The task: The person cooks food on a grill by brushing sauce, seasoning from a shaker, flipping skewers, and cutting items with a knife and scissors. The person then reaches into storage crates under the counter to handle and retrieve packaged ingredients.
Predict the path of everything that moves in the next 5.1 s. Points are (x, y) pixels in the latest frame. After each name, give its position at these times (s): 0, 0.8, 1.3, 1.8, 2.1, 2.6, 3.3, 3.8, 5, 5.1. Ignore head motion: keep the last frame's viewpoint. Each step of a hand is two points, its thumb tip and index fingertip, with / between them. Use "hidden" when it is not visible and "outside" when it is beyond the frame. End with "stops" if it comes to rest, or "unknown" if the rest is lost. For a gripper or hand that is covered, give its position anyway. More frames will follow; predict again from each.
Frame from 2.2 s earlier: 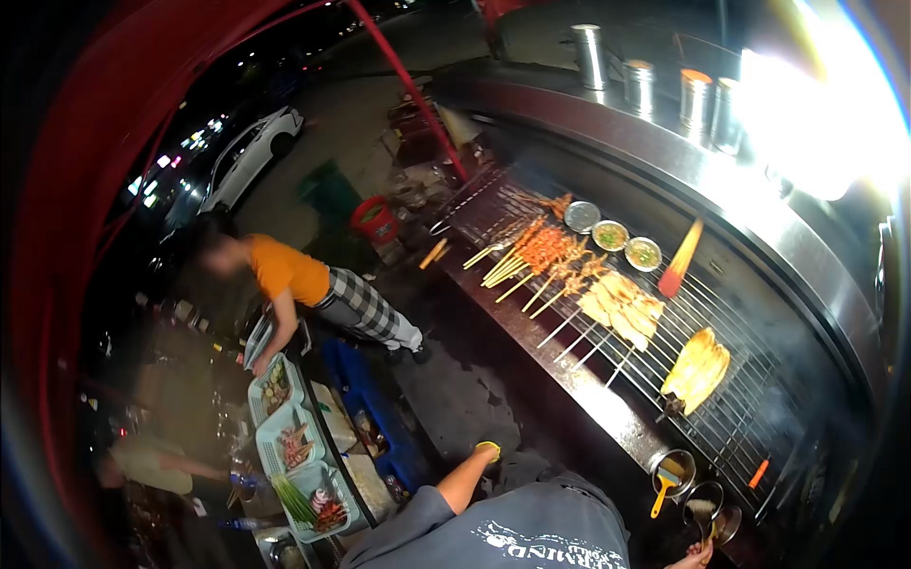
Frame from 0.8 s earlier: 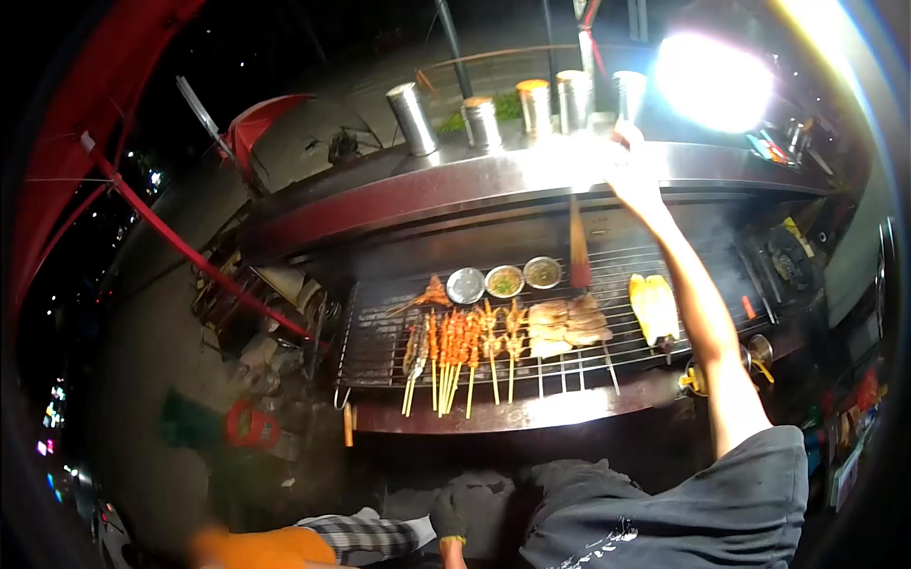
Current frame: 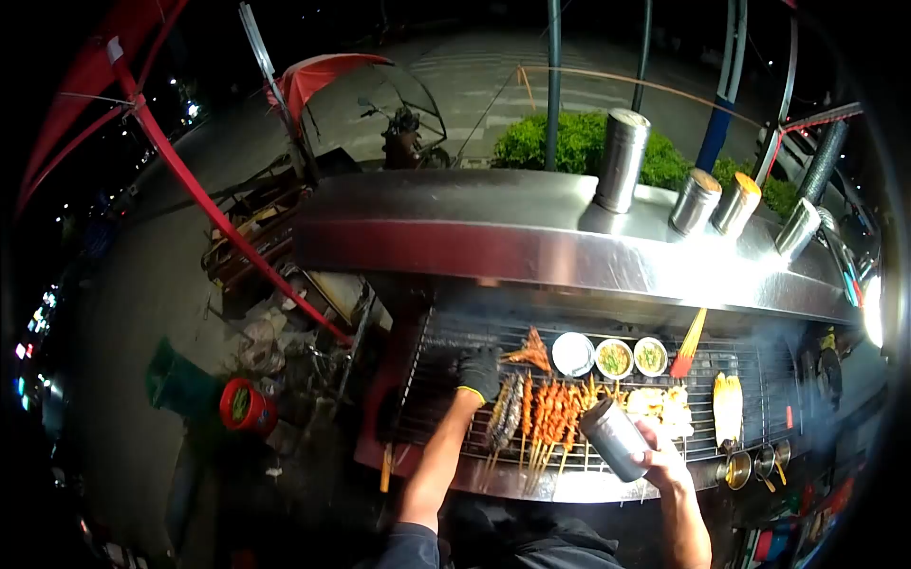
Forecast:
steel seasoning shaker: (615, 438) (465, 341) (479, 338) (534, 322) (538, 318) (505, 463) (408, 515) (319, 539) (233, 539) (231, 552)
round shaker lid: hidden hidden hidden hidden hidden hidden (410, 502) (313, 521) (160, 508) (170, 509)
skewered chicken wing: (531, 351) (466, 383) (476, 368) (521, 348) (519, 348) (520, 352) (520, 352) (520, 352) hidden hidden
left hand: (495, 366)/(495, 346) (446, 411)/(451, 425) (451, 411)/(455, 424) (483, 359)/(474, 354) (482, 372)/(474, 361) (394, 425)/(390, 416) (419, 512)/(396, 508) (325, 526)/(323, 527) (229, 538)/(224, 540) (230, 546)/(225, 550)
right hand: (646, 450)/(634, 412) (472, 323)/(487, 318) (496, 323)/(500, 322) (542, 325)/(560, 305) (562, 308)/(566, 305) (522, 466)/(512, 451) (408, 509)/(418, 482) (306, 525)/(320, 516) (169, 513)/(158, 514) (181, 516)/(170, 514)

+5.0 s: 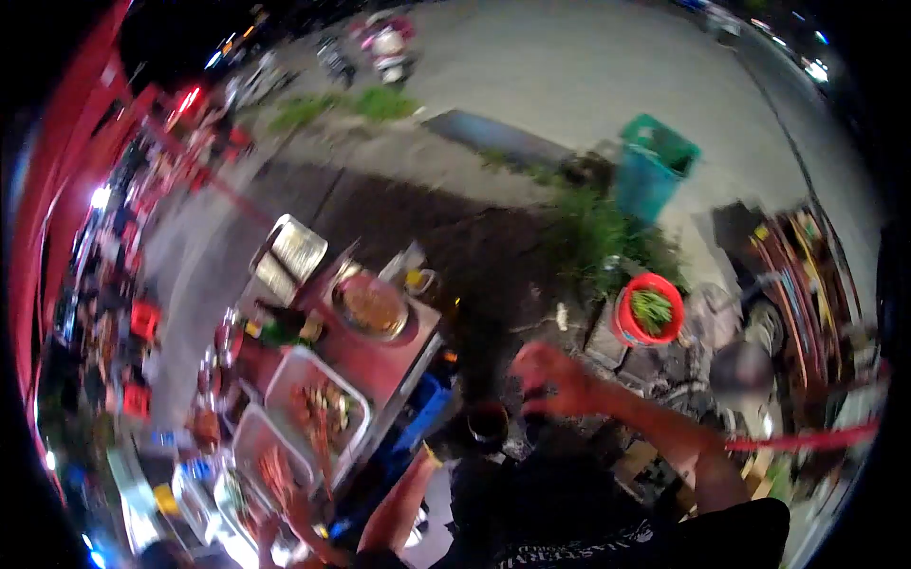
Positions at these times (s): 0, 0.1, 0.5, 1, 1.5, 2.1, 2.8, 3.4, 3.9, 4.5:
steel seasoning shaker: (487, 427) (461, 401) (383, 362) (362, 358) stops
round shaker lid: (534, 381) (528, 337) (422, 312) (415, 322) (413, 348) (413, 348) hidden hidden hidden hidden
left hand: (486, 416)/(481, 400) (471, 404)/(462, 388) (393, 352)/(378, 353) (472, 441)/(450, 439) (482, 496)/(475, 501) (376, 504)/(363, 511) (362, 514)/(353, 525) (372, 522)/(372, 531) (372, 504)/(362, 512) unknown
right hand: (527, 408)/(520, 381) (518, 361)/(514, 327) (422, 325)/(421, 294) (430, 332)/(431, 301) (441, 468)/(424, 460) (379, 477)/(378, 473) (387, 471)/(386, 469) (397, 478)/(390, 473) (365, 469)/(366, 466) (386, 472)/(379, 472)

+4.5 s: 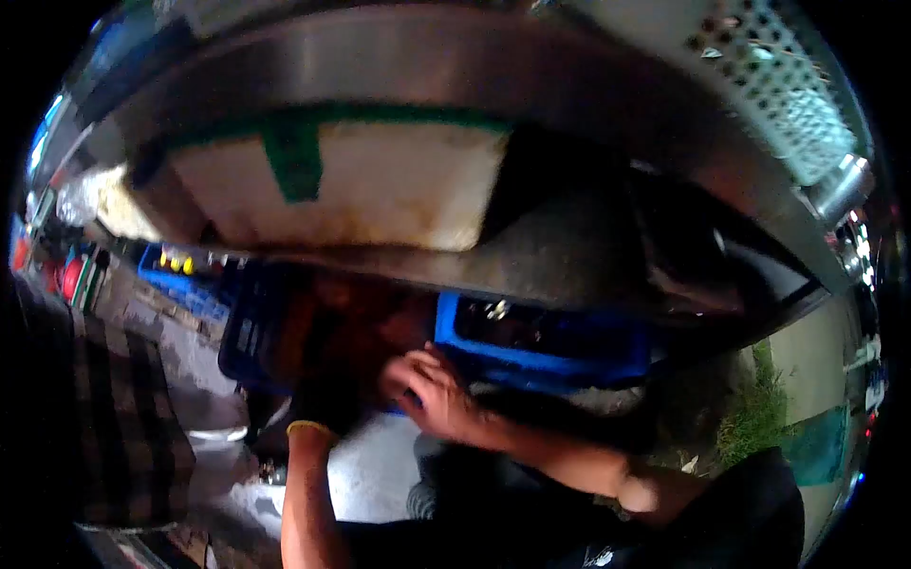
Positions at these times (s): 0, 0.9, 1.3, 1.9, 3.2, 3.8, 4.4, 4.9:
blue crate of seasoning bags: (331, 358) (331, 364) (321, 375) (325, 372) (315, 377) (291, 368) (289, 367) (297, 365)
shallow blue plastic crate: (541, 341) (551, 346) (536, 342) (542, 346) (540, 313) stops
red plastic bag: (349, 305) (349, 305) (349, 305) (349, 305) (349, 305) (322, 299) (341, 314) (339, 300)
orange plastic bag: (331, 381) (331, 381) (331, 381) (331, 381) (331, 381) (331, 381) (331, 381) (293, 389)
right hand: (399, 391)/(394, 373) (558, 383)/(560, 368) (560, 328)/(563, 337) (569, 360)/(577, 372) (448, 430)/(447, 428) (311, 348)/(314, 342) (317, 330)/(320, 330) (321, 292)/(326, 284)

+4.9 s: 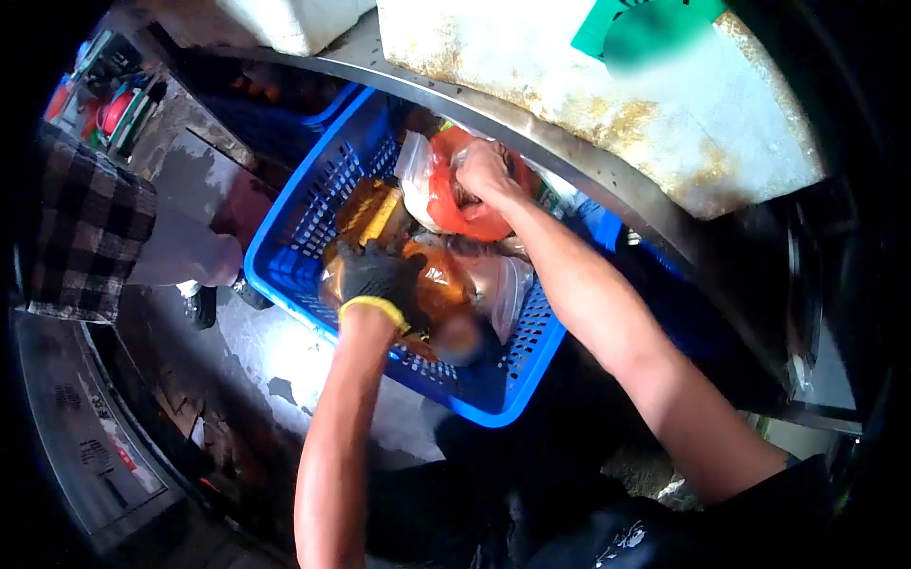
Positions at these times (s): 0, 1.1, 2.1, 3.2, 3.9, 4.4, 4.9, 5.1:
red plastic bag: (473, 185) (485, 203) stops
orange plastic bag: (406, 289) (363, 274) (376, 286) stops
clear bag of brown spice powder: (494, 287) (494, 287) (540, 377) (499, 397) (506, 415) (503, 401) (521, 442) (582, 525)
clear zip bag of white powder: (416, 178) (388, 180) (439, 241) hidden hidden hidden hidden hidden
left hand: (420, 308)/(417, 265) (346, 242)/(345, 231) (501, 444)/(487, 448) (518, 443)/(504, 446) (514, 444)/(498, 453) (462, 362)/(473, 349) outside unknown
right hand: (458, 168)/(462, 160) (401, 154)/(414, 170) (653, 432)/(642, 413) (536, 487)/(534, 470) (546, 496)/(542, 475) (532, 423)/(545, 417) outside unknown

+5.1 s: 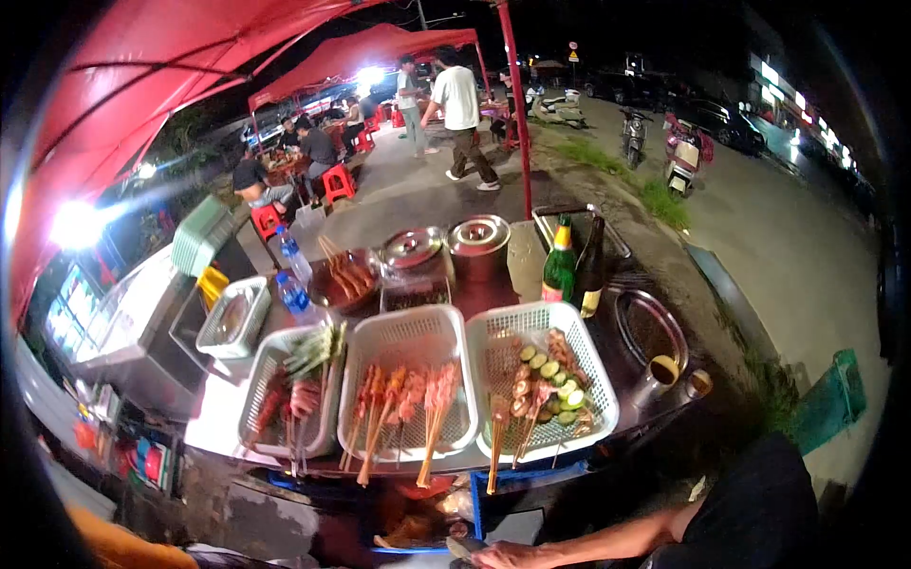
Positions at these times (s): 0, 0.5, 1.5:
clear bag of brown spice powder: (467, 549) (580, 530) (780, 340)
left hand: (484, 562)/(479, 554) outside/(548, 565) (801, 276)/(789, 280)
right hand: (483, 567)/(462, 552) outside/(574, 568) (738, 396)/(721, 382)

